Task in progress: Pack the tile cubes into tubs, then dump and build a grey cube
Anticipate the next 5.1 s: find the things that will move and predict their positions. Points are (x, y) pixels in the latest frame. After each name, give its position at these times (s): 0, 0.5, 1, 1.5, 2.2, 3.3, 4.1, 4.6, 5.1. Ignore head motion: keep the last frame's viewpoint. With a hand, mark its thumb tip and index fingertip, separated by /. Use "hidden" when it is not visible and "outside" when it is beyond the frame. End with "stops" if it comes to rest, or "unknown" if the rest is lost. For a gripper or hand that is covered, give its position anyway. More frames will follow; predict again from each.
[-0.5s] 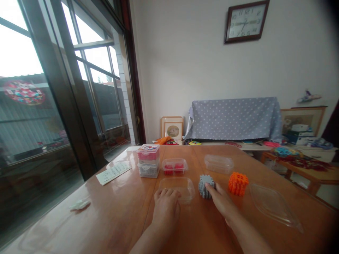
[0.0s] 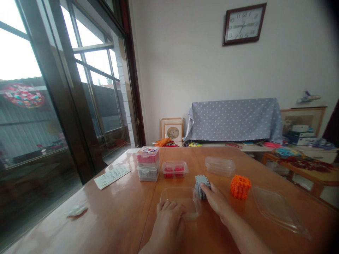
clear plastic tub: (180, 203) (190, 211) (197, 210) (199, 209) (199, 209) (199, 211) (198, 207) stops
stack of grey tiles: (202, 187) (197, 185) (195, 184) (195, 181) stops
left hand: (179, 222)/(186, 217) (189, 233)/(198, 228) (200, 228)/(205, 227) (177, 183)/(179, 180) (170, 180)/(178, 181) (172, 173)/(181, 181) (166, 174)/(176, 176) (187, 177)/(185, 168) (190, 182)/(190, 170)
right hand: (202, 183)/(201, 183) (200, 179)/(195, 180) (203, 175)/(194, 181) (204, 177)/(203, 169) (212, 175)/(207, 179) (206, 172)/(198, 178) (210, 193)/(209, 193) (210, 181)/(211, 186) (210, 178)/(210, 184)

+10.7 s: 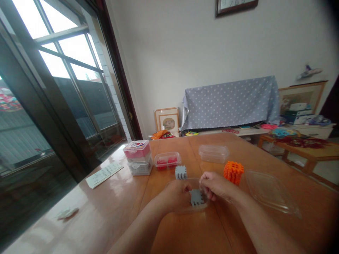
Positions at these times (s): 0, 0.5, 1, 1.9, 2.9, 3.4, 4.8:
grey toothed tile: hidden hidden (181, 170) (195, 194) (196, 196) (196, 196) hidden
grey toothed tile: hidden hidden hidden hidden hidden (181, 171) (195, 194)
left hand: (188, 197)/(193, 198) (177, 174)/(180, 166) (179, 176)/(182, 165) (192, 201)/(194, 195) unknown

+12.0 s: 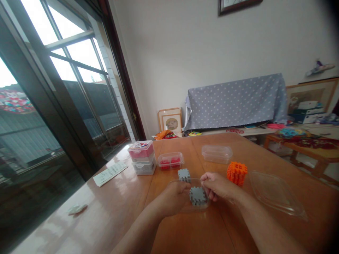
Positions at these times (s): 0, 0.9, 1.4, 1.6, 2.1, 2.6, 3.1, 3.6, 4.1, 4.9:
grey toothed tile: hidden (182, 174) (182, 174) (182, 173) (183, 173) (191, 185) (196, 194) (194, 195) (197, 195) (197, 195)
left hand: (190, 192)/(193, 195) (171, 186)/(173, 184) (169, 188)/(172, 186) stops
right hand: (204, 185)/(202, 184) (197, 172)/(197, 169) (186, 175)/(182, 166) (186, 177)/(179, 167) (185, 178)/(180, 169) (193, 192)/(188, 180) (200, 200)/(194, 187) (195, 203)/(188, 196) (190, 175)/(185, 169) (185, 177)/(180, 169)

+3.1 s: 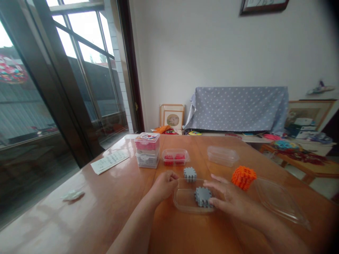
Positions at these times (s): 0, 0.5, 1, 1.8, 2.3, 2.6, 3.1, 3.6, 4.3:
grey toothed tile: hidden hidden (190, 171) (189, 170) (184, 194) (183, 198) stops
right hand: (211, 200)/(203, 186) (205, 202)/(197, 194) (199, 173)/(193, 166) (193, 174)/(187, 166) (190, 200)/(187, 193) (189, 203)/(184, 196) (189, 202)/(185, 196) (193, 173)/(188, 168) (193, 177)/(188, 169)

